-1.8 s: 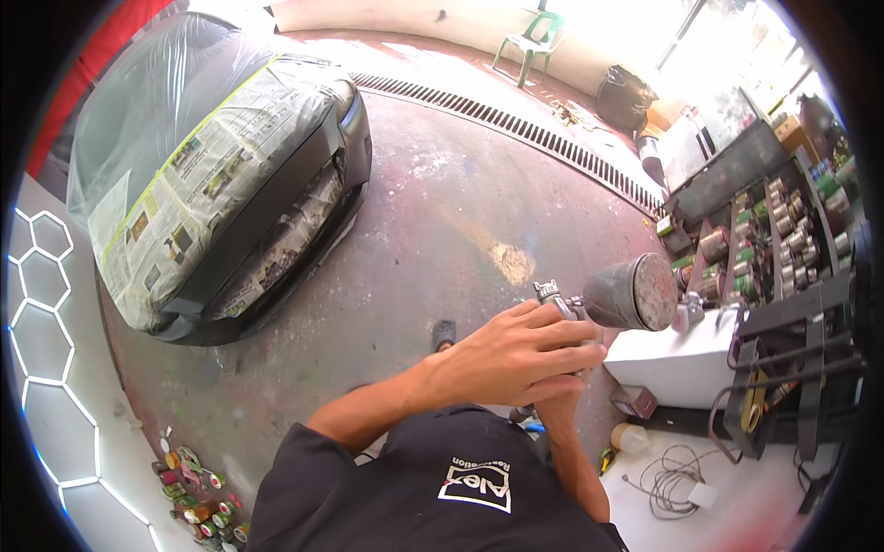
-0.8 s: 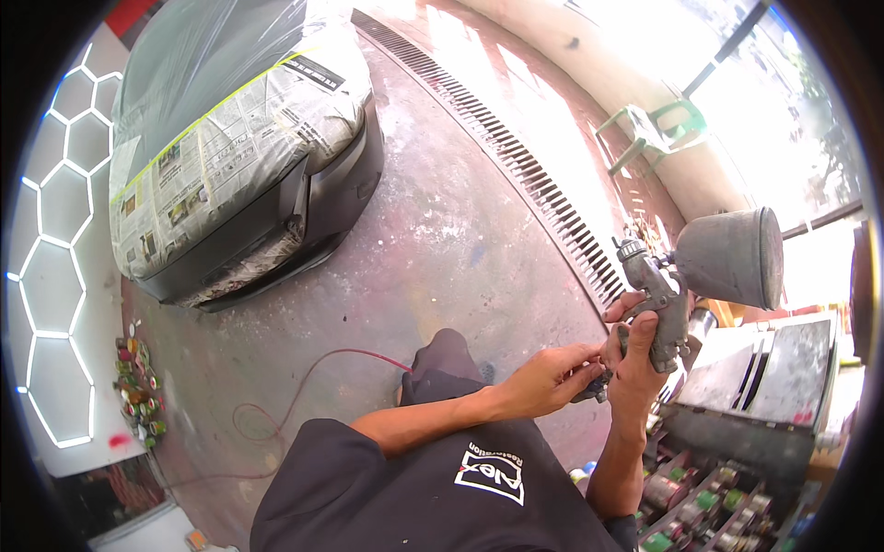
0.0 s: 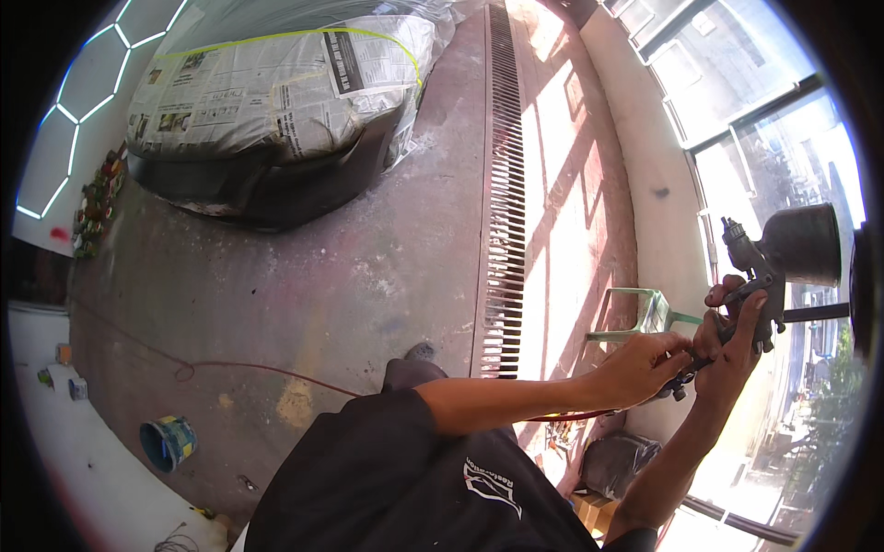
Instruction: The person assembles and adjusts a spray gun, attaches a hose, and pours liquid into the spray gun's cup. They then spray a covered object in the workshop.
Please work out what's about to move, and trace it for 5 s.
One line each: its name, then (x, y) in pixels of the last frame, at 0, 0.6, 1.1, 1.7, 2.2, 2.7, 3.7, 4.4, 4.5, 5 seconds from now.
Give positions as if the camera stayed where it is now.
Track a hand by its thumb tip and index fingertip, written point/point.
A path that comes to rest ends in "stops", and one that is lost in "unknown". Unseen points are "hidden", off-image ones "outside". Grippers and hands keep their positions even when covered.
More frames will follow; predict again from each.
grey metal spray gun: (764, 279) (714, 150) (725, 175) (623, 174) (533, 149) (518, 188) (481, 133) (465, 123) (464, 124) (463, 116)
red air hose: (249, 366) (388, 391) (541, 382) (462, 351) (395, 364) (426, 330) (414, 225) (432, 227) (435, 227) (438, 219)
left hand: (684, 359)/(692, 348) (698, 215)/(698, 211) (706, 233)/(702, 223) (626, 222)/(629, 220) (553, 183)/(546, 178) (545, 206)/(536, 201) (494, 168)/(499, 166) (467, 158)/(467, 154) (467, 159)/(465, 155) (465, 151)/(464, 147)
right hand: (764, 294)/(730, 281) (700, 175)/(706, 137) (735, 192)/(713, 181) (632, 193)/(620, 193) (545, 159)/(531, 163) (540, 198)/(534, 198) (483, 139)/(476, 145) (467, 130)/(457, 137) (467, 132)/(457, 138) (464, 124)/(455, 131)

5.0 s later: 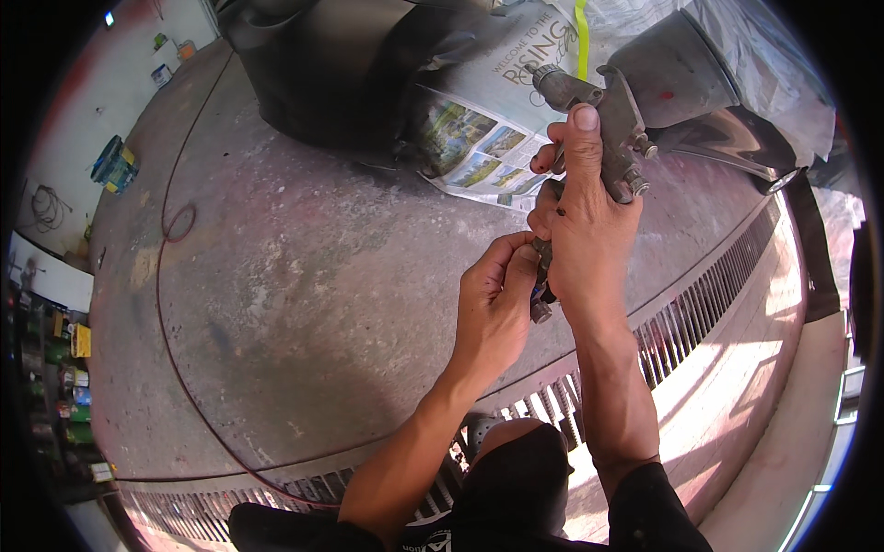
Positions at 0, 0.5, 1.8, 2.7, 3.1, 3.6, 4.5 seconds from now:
grey metal spray gun: (617, 121) (591, 112) (604, 140) (637, 133) (598, 152) (604, 144) (395, 231)
red air hose: (159, 269) (166, 260) (177, 254) (166, 289) (163, 297) (168, 294) (131, 338)
left hand: (531, 249)/(548, 243) (508, 243)/(526, 236) (433, 369)/(433, 357) (477, 445)/(467, 417) (466, 452)/(462, 442) (488, 447)/(486, 426) (443, 401)/(426, 381)
right hand: (583, 106)/(549, 141) (555, 95)/(519, 132) (580, 135)/(539, 159) (623, 137)/(586, 143) (584, 167)/(565, 163) (588, 167)/(572, 159) (381, 260)/(377, 253)

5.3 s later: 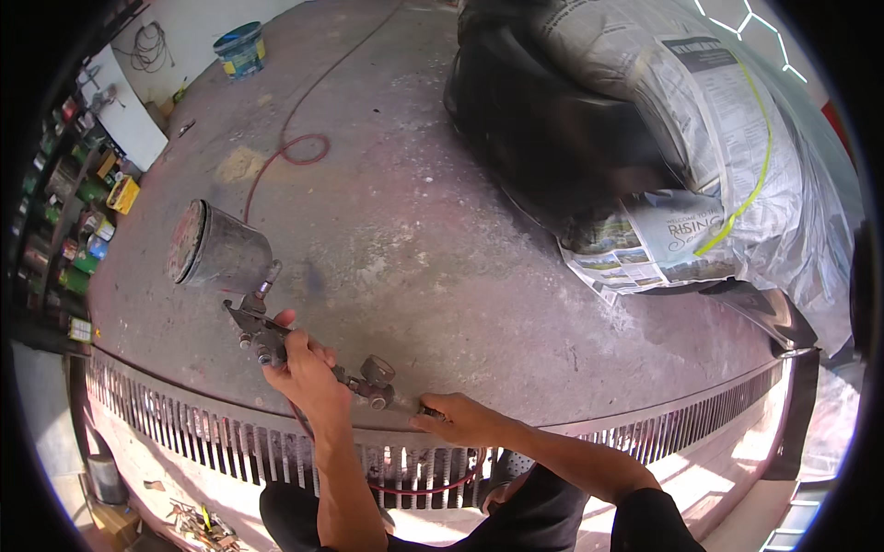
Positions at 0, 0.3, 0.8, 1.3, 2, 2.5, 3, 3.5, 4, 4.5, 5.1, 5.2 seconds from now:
grey metal spray gun: (258, 320) (85, 428) hidden hidden hidden hidden hidden hidden hidden hidden hidden hidden
red air hose: (256, 186) (196, 172) (146, 128) hidden hidden hidden (277, 175) stops
left hand: (293, 334)/(283, 317) (95, 430)/(114, 425) unknown
right hand: (401, 433)/(401, 400) (299, 538)/(292, 501) outside unknown

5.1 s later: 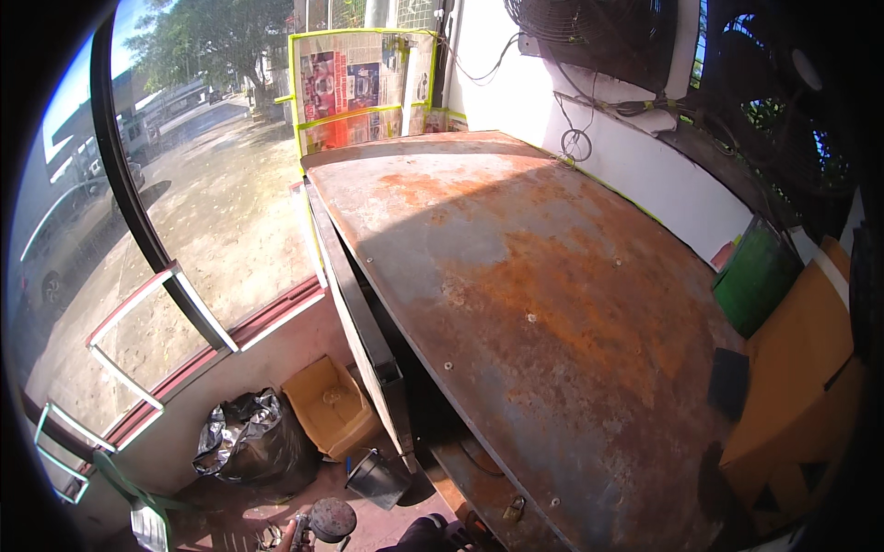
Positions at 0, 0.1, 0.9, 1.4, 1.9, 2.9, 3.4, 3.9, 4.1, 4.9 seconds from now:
grey metal spray gun: (320, 524) (319, 525) outside outside hidden outside outside outside stops
left hand: (381, 475)/(374, 465) (377, 477)/(370, 465) outside/(281, 535) outside unknown
right hand: (660, 471)/(667, 472) (660, 474)/(667, 474) outside unknown

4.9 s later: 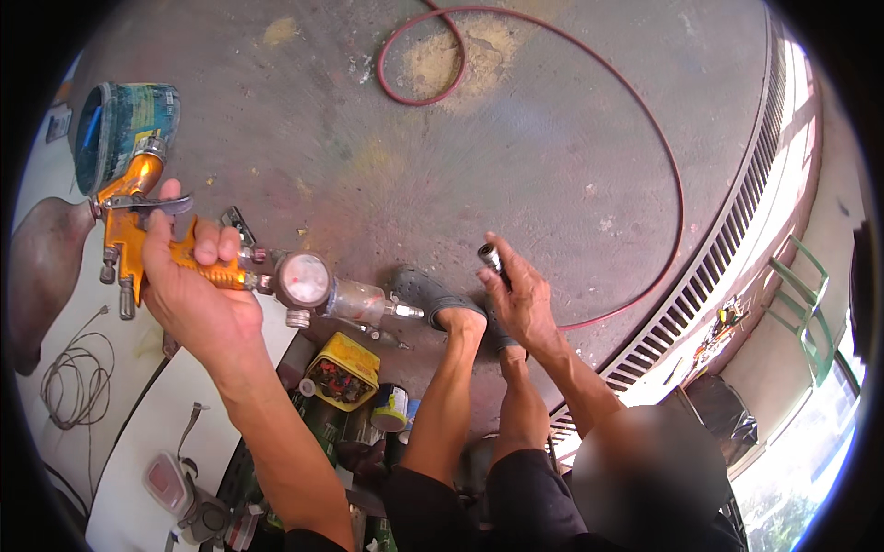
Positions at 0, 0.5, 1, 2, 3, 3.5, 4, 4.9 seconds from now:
orange spray gun with plastic cup: (127, 221) hidden hidden (115, 413) hidden hidden hidden hidden
silver spray gun air cap: (152, 145) hidden hidden (85, 343) hidden hidden hidden hidden
right hand: (482, 274)/(494, 240) (421, 546)/(434, 490) unknown

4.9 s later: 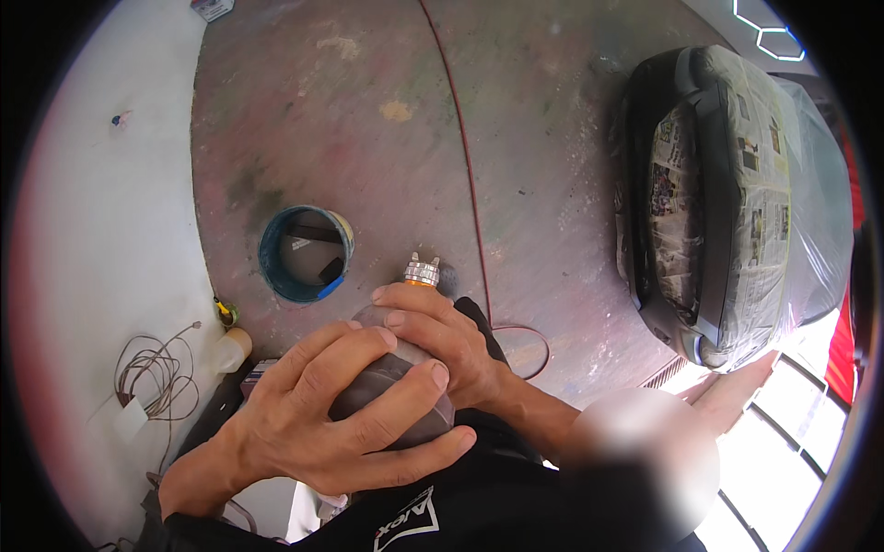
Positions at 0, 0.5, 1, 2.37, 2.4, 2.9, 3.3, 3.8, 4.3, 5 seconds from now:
orange spray gun with plastic cup: (414, 310) outside outside hidden hidden hidden outside outside outside outside
round plastic cup lid: (387, 391) outside outside hidden hidden hidden hidden outside outside outside
silver spray gun air cap: (423, 270) outside outside hidden hidden outside outside outside outside outside
left hand: (419, 445)/(464, 447) (452, 79)/(453, 23) outside unknown
right hand: (375, 396)/(391, 319) (322, 49)/outside outside unknown

